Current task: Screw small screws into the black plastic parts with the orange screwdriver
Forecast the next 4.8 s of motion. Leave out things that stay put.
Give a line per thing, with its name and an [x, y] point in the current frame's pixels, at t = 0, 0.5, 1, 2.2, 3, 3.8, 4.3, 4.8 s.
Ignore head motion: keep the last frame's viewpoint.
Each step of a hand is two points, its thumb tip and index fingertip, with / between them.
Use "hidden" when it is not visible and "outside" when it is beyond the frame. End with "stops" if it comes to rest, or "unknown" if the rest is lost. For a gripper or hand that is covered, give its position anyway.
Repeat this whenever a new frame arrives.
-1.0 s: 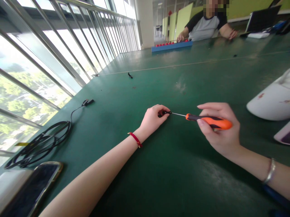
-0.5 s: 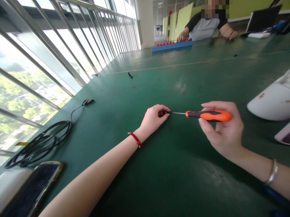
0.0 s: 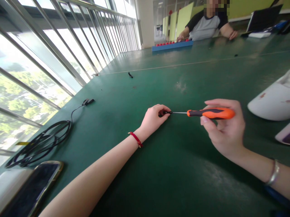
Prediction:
orange and black screwdriver: [208, 113] [208, 113] [209, 120] [208, 122] [207, 125] [206, 115] [208, 120] [208, 124]
right hand: [200, 119]/[206, 106] [199, 120]/[206, 106] [199, 120]/[203, 107] [199, 120]/[199, 115] [196, 122]/[196, 112] [198, 121]/[200, 111] [198, 121]/[200, 110] [198, 120]/[203, 105]

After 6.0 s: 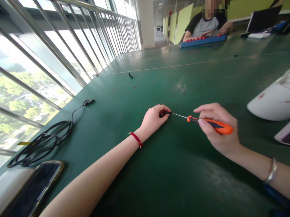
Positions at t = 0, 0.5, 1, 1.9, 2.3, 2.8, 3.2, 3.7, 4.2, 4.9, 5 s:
orange and black screwdriver: [207, 124] [207, 124] [206, 124] [208, 118] [206, 117] [207, 115] [206, 114] [207, 116] [208, 119] [206, 123] [207, 115]
right hand: [197, 120]/[197, 114] [196, 120]/[195, 117] [196, 122]/[195, 116] [199, 121]/[204, 107] [198, 121]/[201, 111] [198, 120]/[202, 108] [198, 121]/[203, 109] [198, 120]/[201, 109] [197, 121]/[202, 105] [198, 121]/[198, 113] [200, 120]/[204, 108]

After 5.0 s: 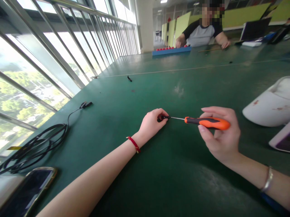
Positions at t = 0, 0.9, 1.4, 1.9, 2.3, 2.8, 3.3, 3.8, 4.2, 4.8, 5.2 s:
orange and black screwdriver: [204, 122] [205, 124] [204, 131] [205, 130] [204, 131] [205, 130] [204, 130] [204, 129] [204, 129] [204, 125] [204, 123]
right hand: [198, 126]/[201, 115] [199, 128]/[200, 115] [198, 126]/[201, 114] [197, 126]/[199, 116] [196, 127]/[197, 117] [195, 127]/[195, 121] [194, 127]/[194, 122] [193, 127]/[195, 121] [194, 127]/[195, 121] [194, 128]/[200, 114] [196, 126]/[201, 113]

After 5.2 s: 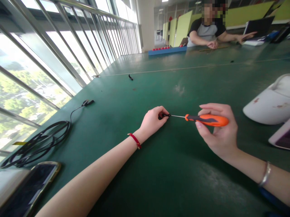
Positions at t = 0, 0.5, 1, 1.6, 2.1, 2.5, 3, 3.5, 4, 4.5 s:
orange and black screwdriver: [204, 119] [205, 121] [203, 127] [203, 127] [203, 121] [203, 124] stops
right hand: [195, 123]/[200, 110] [196, 123]/[200, 110] [195, 124]/[197, 113] [193, 124]/[193, 119] stops

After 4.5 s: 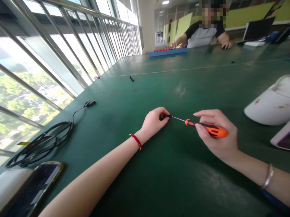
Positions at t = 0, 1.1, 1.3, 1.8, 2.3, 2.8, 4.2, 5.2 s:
orange and black screwdriver: [203, 127] [203, 120] [203, 129] [204, 127] [204, 128] [204, 127] [203, 119] [204, 128]
right hand: [196, 125]/[195, 118] [196, 126]/[202, 111] [193, 127]/[196, 115] [193, 125]/[194, 119] [195, 125]/[195, 120] [197, 125]/[196, 119] [196, 125]/[200, 112] [194, 125]/[195, 116]

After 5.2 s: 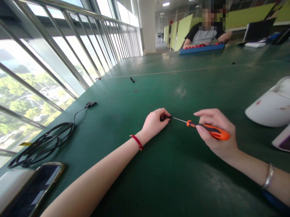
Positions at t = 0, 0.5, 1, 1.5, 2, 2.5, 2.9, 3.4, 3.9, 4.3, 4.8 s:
orange and black screwdriver: [205, 129] [205, 128] [205, 129] [204, 129] [204, 126] [203, 122] [204, 129] [203, 126] [203, 128] [204, 127] [202, 122]
left hand: [168, 119]/[170, 118] [168, 120]/[170, 118] [168, 119]/[170, 118] [168, 119]/[170, 118] [168, 120]/[170, 118] [168, 119]/[170, 118] [164, 116]/[166, 116] [167, 118]/[168, 112] [167, 117]/[168, 117] stops
right hand: [195, 126]/[196, 118] [194, 126]/[194, 123] [195, 126]/[196, 120] [196, 127]/[196, 120] [196, 126]/[198, 117] [196, 127]/[202, 113] [196, 126]/[193, 127] [197, 124]/[194, 125] [197, 125]/[194, 127] [197, 124]/[195, 127] [196, 125]/[198, 116]

